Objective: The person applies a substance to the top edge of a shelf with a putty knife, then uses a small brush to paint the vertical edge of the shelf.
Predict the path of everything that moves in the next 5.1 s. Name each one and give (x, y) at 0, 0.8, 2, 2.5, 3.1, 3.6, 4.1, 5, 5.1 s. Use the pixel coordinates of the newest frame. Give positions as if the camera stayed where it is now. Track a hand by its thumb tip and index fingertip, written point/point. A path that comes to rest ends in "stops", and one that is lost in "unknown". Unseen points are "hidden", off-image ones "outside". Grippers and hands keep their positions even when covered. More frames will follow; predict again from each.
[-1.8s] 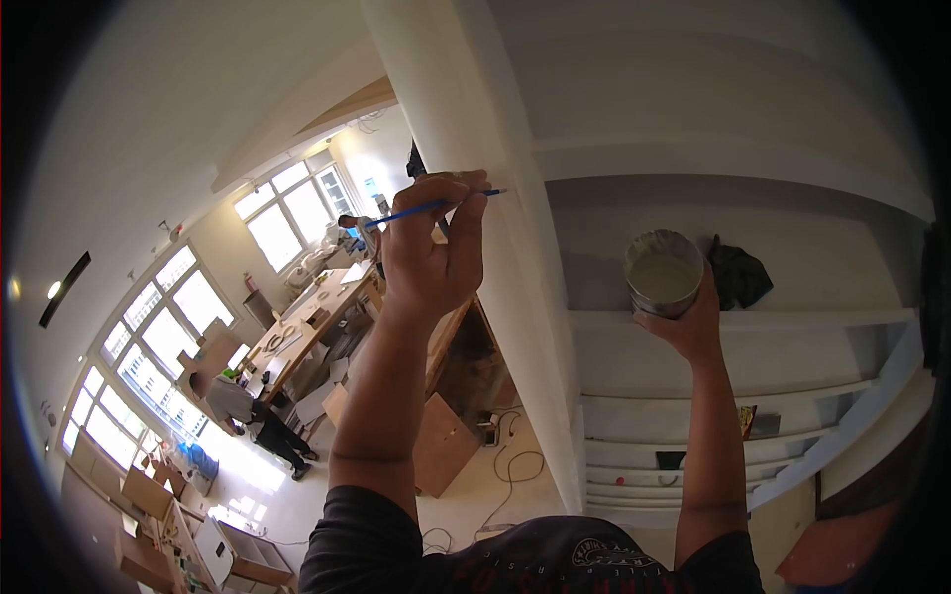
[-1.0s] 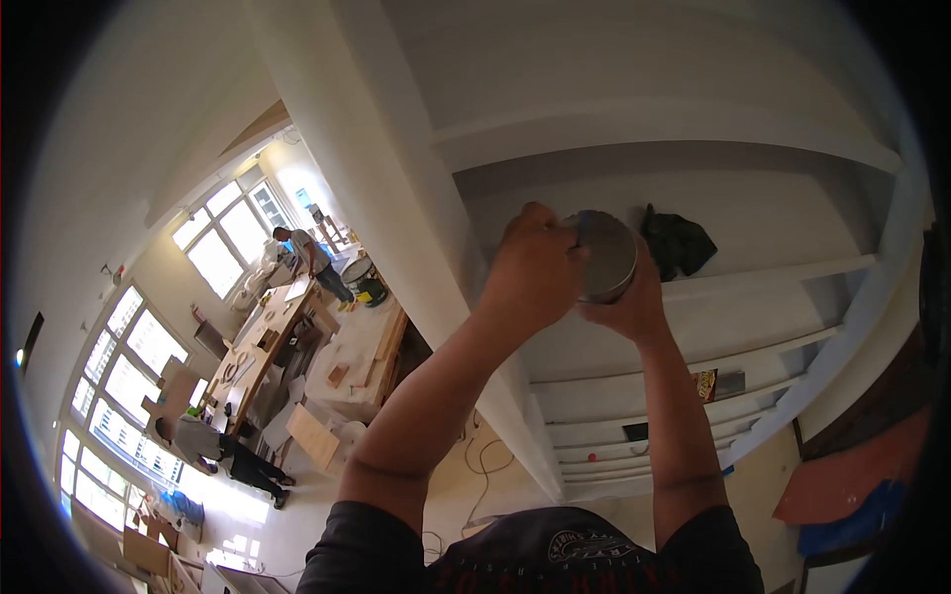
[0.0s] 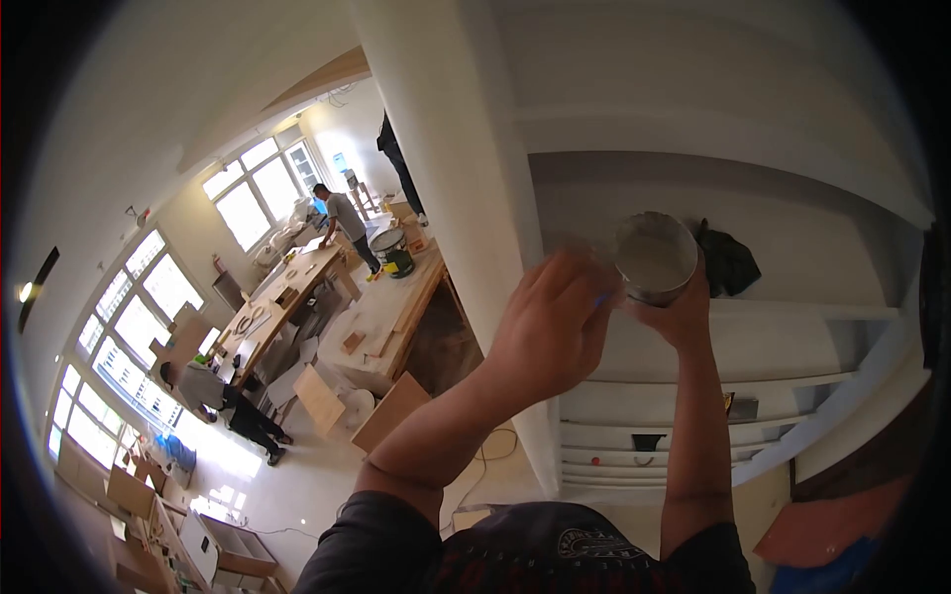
thin blue paintbrush: (600, 296) (438, 312) (462, 315) (464, 314) (460, 314) (454, 311) (455, 298) (458, 303) (460, 306)
left hand: (599, 292)/(606, 286) (464, 296)/(467, 287) (489, 289)/(486, 285) (490, 289)/(487, 285) (488, 286)/(486, 281) (487, 282)/(482, 278) (483, 268)/(479, 262) stops

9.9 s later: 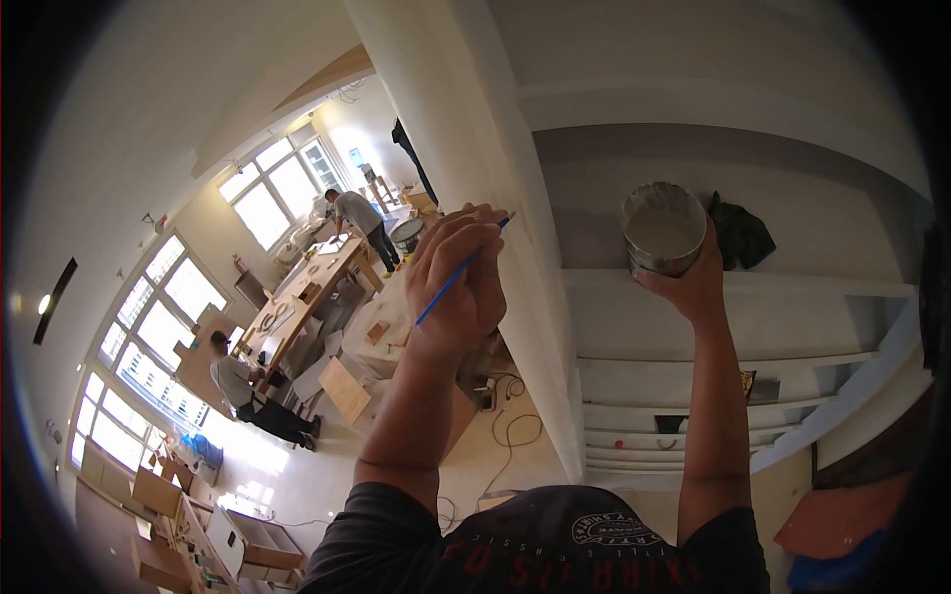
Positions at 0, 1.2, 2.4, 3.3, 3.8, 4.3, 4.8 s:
thin blue paintbrush: (464, 269) (480, 309) (496, 320) (504, 324) (583, 353) (596, 369) (586, 412)
small open paint can: (664, 229) (664, 230) (664, 229) (670, 235) (653, 349) (632, 377) (639, 376)
left hand: (492, 231)/(488, 223) (499, 276)/(499, 273) (511, 292)/(515, 286) (540, 295)/(538, 289) (606, 352)/(607, 341) (609, 378)/(610, 371) (595, 407)/(599, 400)
right hand: (642, 272)/(683, 204) (642, 273)/(682, 204) (642, 272)/(682, 204) (645, 278)/(686, 208) (620, 386)/(678, 306) (612, 409)/(659, 339) (619, 410)/(669, 348)

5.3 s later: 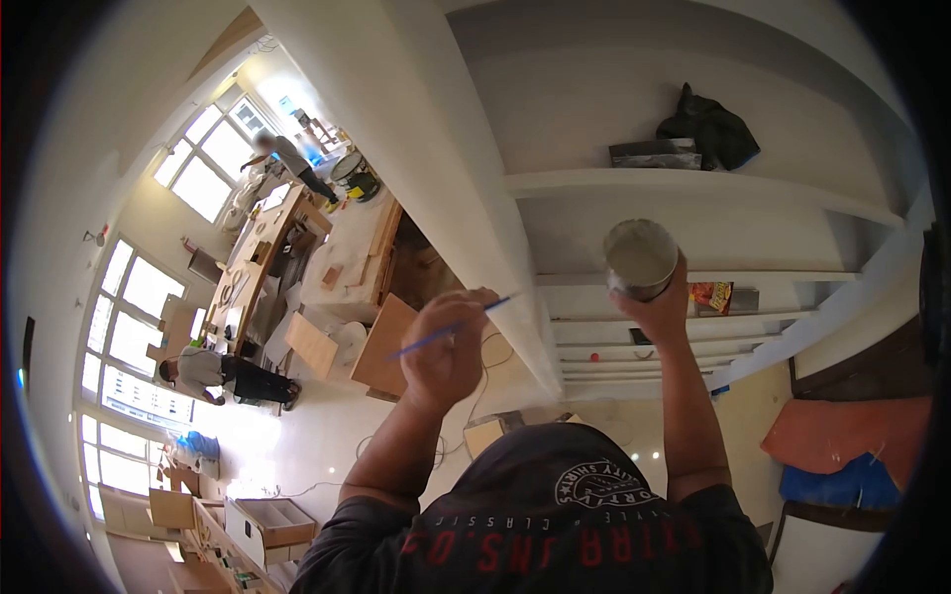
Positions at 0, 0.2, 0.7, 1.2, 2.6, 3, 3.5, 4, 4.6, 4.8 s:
thin blue paintbrush: (453, 327) (407, 293) (379, 257) (391, 240) (414, 237) (419, 239) (405, 232) (388, 223) (395, 234) (391, 240)
small open paint can: (640, 258) (650, 234) (647, 229) (645, 232) (646, 232) (646, 232) (646, 233) (646, 233) hidden hidden
left hand: (481, 312)/(473, 306) (433, 276)/(418, 275) (433, 230)/(397, 228) (447, 209)/(432, 199) (447, 201)/(443, 194) (451, 201)/(449, 195) (446, 193)/(443, 187) (430, 179)/(425, 167) (434, 189)/(431, 180) (428, 188)/(426, 183)
right hand: (616, 294)/(662, 238) (624, 263)/(672, 215) stops

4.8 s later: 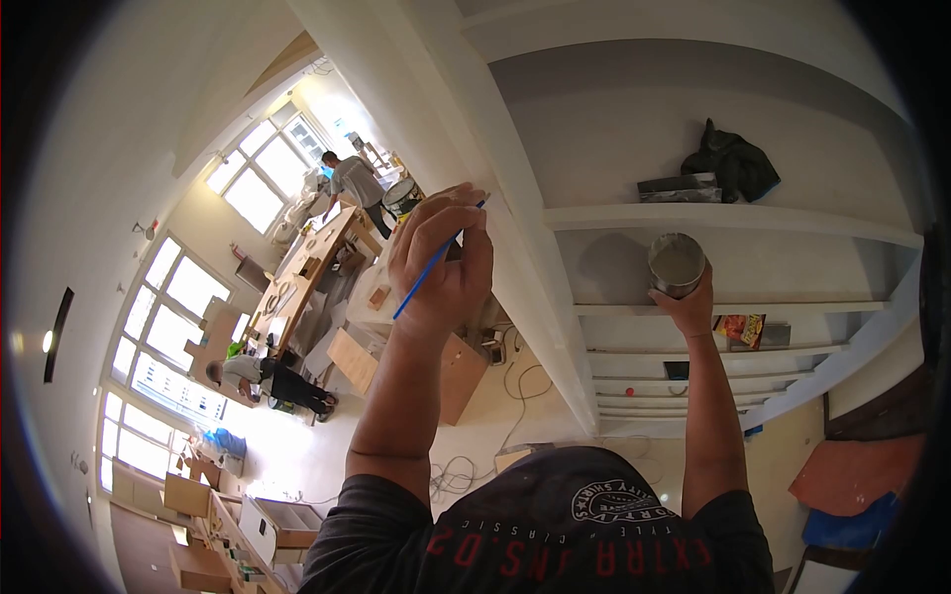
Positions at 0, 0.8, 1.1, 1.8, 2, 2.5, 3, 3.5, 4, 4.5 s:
left hand: (472, 216)/(470, 212) (478, 219)/(475, 214) (478, 214)/(474, 207) (484, 229)/(480, 227) (475, 223)/(472, 219) (483, 224)/(482, 222) (471, 203)/(469, 197) (479, 206)/(478, 201) (461, 191)/(463, 184) (473, 213)/(476, 208)

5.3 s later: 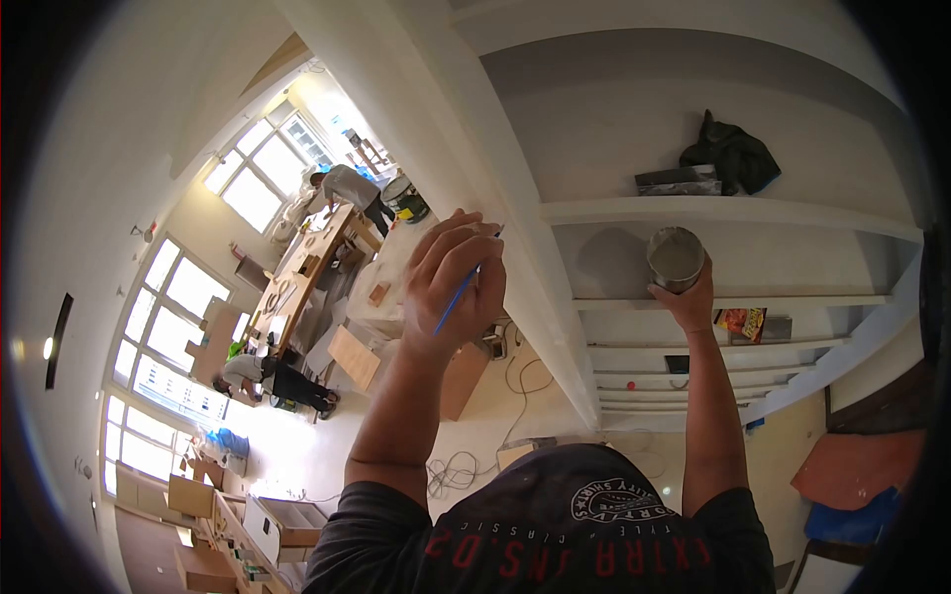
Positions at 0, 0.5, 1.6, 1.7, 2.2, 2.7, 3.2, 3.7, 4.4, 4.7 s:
thin blue paintbrush: (468, 279) (464, 287) (516, 329) (529, 325) (596, 338) (595, 344) (566, 376) (460, 319) (461, 297) (466, 294)
small open paint can: (675, 258) (674, 260) (674, 277) (665, 296) (628, 349) (619, 354) (628, 343) (659, 289) (666, 265) (666, 265)
left hand: (487, 244)/(492, 238) (488, 246)/(491, 243) (548, 314)/(549, 304) (561, 320)/(564, 305) (604, 351)/(603, 343) (597, 358)/(597, 351) (576, 369)/(584, 359) (490, 305)/(485, 297) (492, 273)/(485, 269) (492, 269)/(487, 264)
right hand: (653, 286)/(694, 243) (653, 286)/(694, 242) (649, 307)/(688, 259) (639, 328)/(680, 274) (608, 382)/(651, 317) (602, 384)/(646, 319) (609, 379)/(658, 318) (635, 320)/(680, 270) (645, 291)/(683, 248) (646, 290)/(682, 248)

